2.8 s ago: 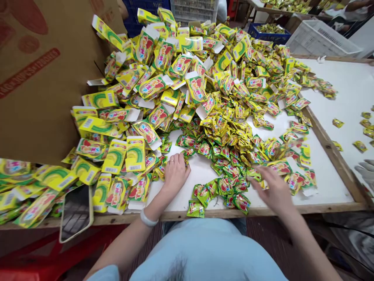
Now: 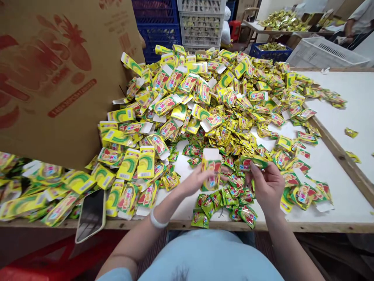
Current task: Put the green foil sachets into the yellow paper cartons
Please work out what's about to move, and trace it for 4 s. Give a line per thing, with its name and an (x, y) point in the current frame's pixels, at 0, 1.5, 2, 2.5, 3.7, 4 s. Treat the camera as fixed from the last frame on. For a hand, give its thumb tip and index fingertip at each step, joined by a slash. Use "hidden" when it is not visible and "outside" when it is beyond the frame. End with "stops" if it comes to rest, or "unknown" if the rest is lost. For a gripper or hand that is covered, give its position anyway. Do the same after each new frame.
yellow paper carton: (212, 170) hidden (277, 181) stops
bunch of green foil sachets: hidden (174, 173) (191, 174) (206, 181) (233, 170) (215, 173)
yellow paper carton: hidden hidden hidden hidden (159, 161) (207, 193)
left hand: (220, 172)/(224, 176) (180, 185)/(181, 172) (189, 175)/(193, 166) (196, 168)/(212, 172) (171, 169)/(164, 155) (220, 206)/(216, 197)

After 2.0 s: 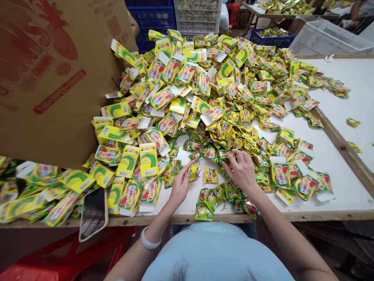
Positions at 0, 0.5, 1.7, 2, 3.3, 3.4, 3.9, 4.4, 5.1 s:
bunch of green foil sachets: (193, 170) (210, 177) (237, 165) (220, 169) hidden hidden hidden hidden hidden
yellow paper carton: hidden hidden (160, 158) (211, 189) (344, 171) (344, 171) (344, 171) hidden hidden
bunch of green foil sachets: hidden hidden hidden hidden (212, 174) (212, 175) (216, 178) (222, 171) (229, 176)
left hand: (192, 171)/(195, 162) (199, 164)/(214, 168) (173, 166)/(165, 151) (225, 202)/(220, 193) (214, 177)/(210, 173) (213, 177)/(210, 175) (212, 172)/(217, 170) unknown
right hand: (225, 164)/(224, 157) (217, 174)/(215, 179) (232, 176)/(232, 171) (225, 177)/(224, 171) (241, 179)/(244, 171) (241, 178)/(242, 171) (225, 178)/(219, 178) (221, 177)/(220, 173) (230, 181)/(230, 178)

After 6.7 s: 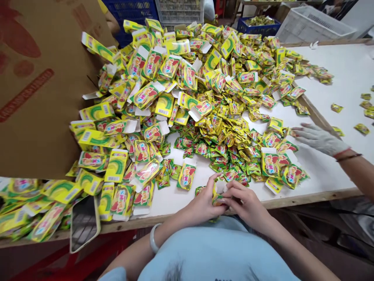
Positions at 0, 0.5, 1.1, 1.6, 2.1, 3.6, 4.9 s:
yellow paper carton: (219, 191) (267, 167) (313, 143) (313, 143) (313, 143) hidden hidden
yellow paper carton: (186, 175) (186, 175) (186, 175) (186, 175) (187, 171) (205, 194) (300, 167)
bunch of green foil sachets: hidden hidden (245, 176) (223, 174) (231, 175) (212, 186) hidden
left hand: (224, 210)/(222, 177) (226, 180)/(228, 171) (231, 170)/(236, 164) (221, 183)/(219, 187) (197, 176)/(186, 167) (218, 215)/(216, 180) (194, 176)/(195, 163)

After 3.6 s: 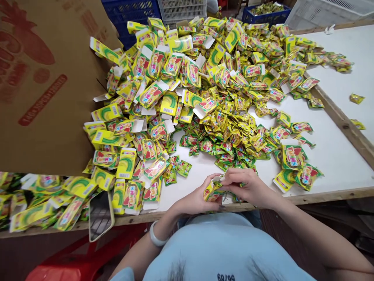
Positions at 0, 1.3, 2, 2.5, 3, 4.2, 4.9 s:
yellow paper carton: (212, 190) (314, 164) (314, 164) (314, 164) (314, 164) hidden hidden
bunch of green foil sachets: hidden hidden (244, 168) (249, 159) (243, 175) (223, 177) (225, 177)
left hand: (225, 211)/(222, 177) (200, 173)/(201, 160) (218, 154)/(222, 146) (212, 190)/(214, 170) (230, 142)/(233, 137) unknown

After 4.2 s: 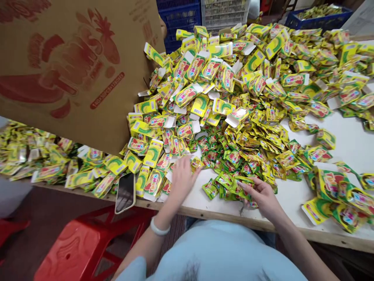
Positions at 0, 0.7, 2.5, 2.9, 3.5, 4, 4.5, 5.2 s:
yellow paper carton: hidden (227, 179) outside stops
bunch of green foil sachets: hidden hidden hidden (249, 172) (226, 184) (242, 204) (249, 201) (236, 196)
yellow paper carton: hidden hidden hidden hidden hidden (174, 154) (207, 183) (226, 214)
right hand: (239, 186)/(239, 185) (242, 194)/(239, 190) unknown

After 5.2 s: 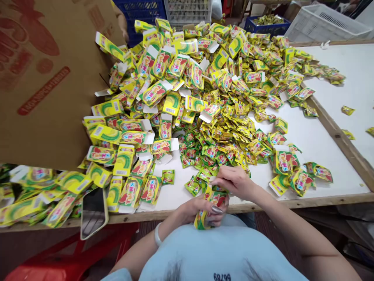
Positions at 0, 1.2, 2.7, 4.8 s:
left hand: (217, 214)/(221, 211) (217, 222)/(225, 212) (182, 176)/(183, 171) (191, 165)/(191, 159)
right hand: (215, 182)/(218, 187) (226, 190)/(228, 191) (262, 173)/(259, 164) (230, 170)/(231, 168)

